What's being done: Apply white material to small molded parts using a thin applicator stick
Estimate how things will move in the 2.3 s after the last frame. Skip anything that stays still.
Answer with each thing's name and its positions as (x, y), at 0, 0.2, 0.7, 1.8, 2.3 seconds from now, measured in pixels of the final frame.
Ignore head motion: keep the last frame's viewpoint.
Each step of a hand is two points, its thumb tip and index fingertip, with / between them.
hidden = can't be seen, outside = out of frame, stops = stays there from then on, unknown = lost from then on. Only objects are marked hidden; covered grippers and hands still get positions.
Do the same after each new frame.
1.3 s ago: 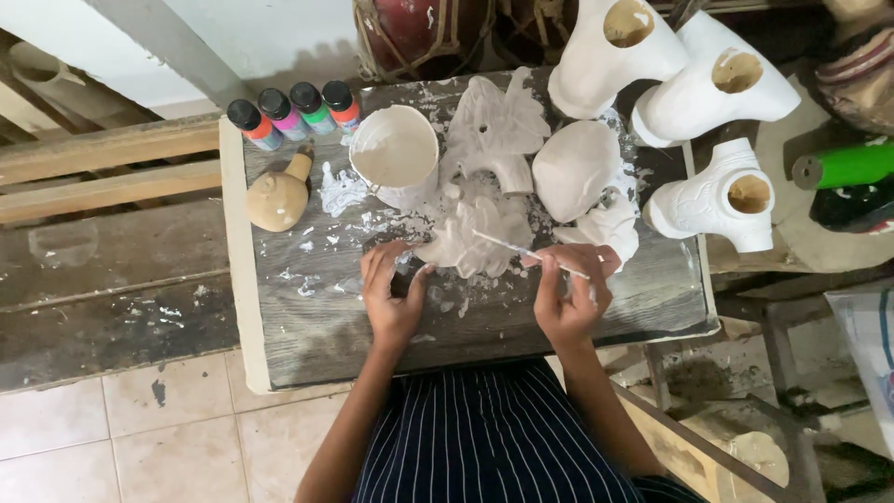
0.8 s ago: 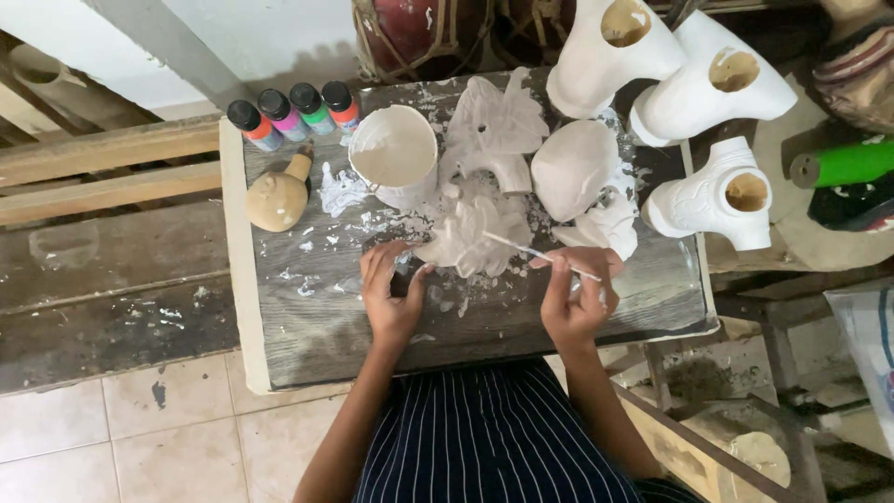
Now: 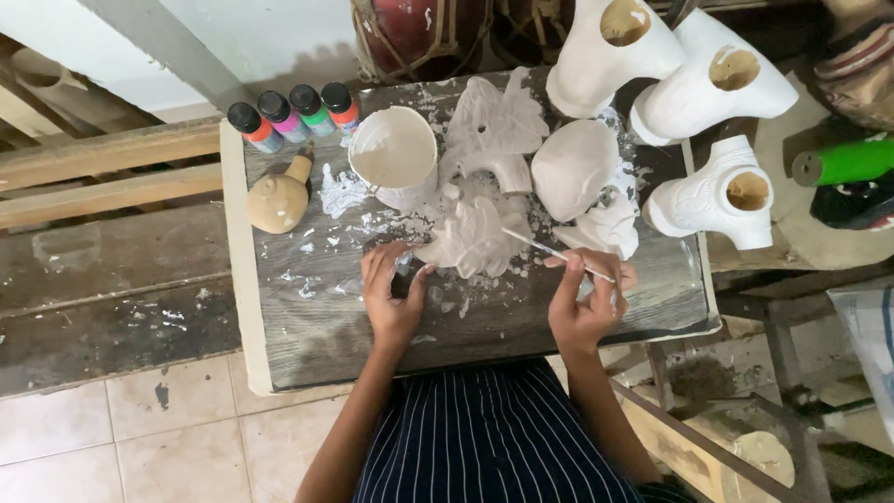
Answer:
thin white applicator stick: (557, 254) (565, 253) (565, 253) (512, 257) (533, 230)
right hand: (573, 254)/(566, 259) (579, 252)/(572, 256) (580, 255)/(569, 259) (529, 252)/(522, 256) (546, 229)/(537, 232)

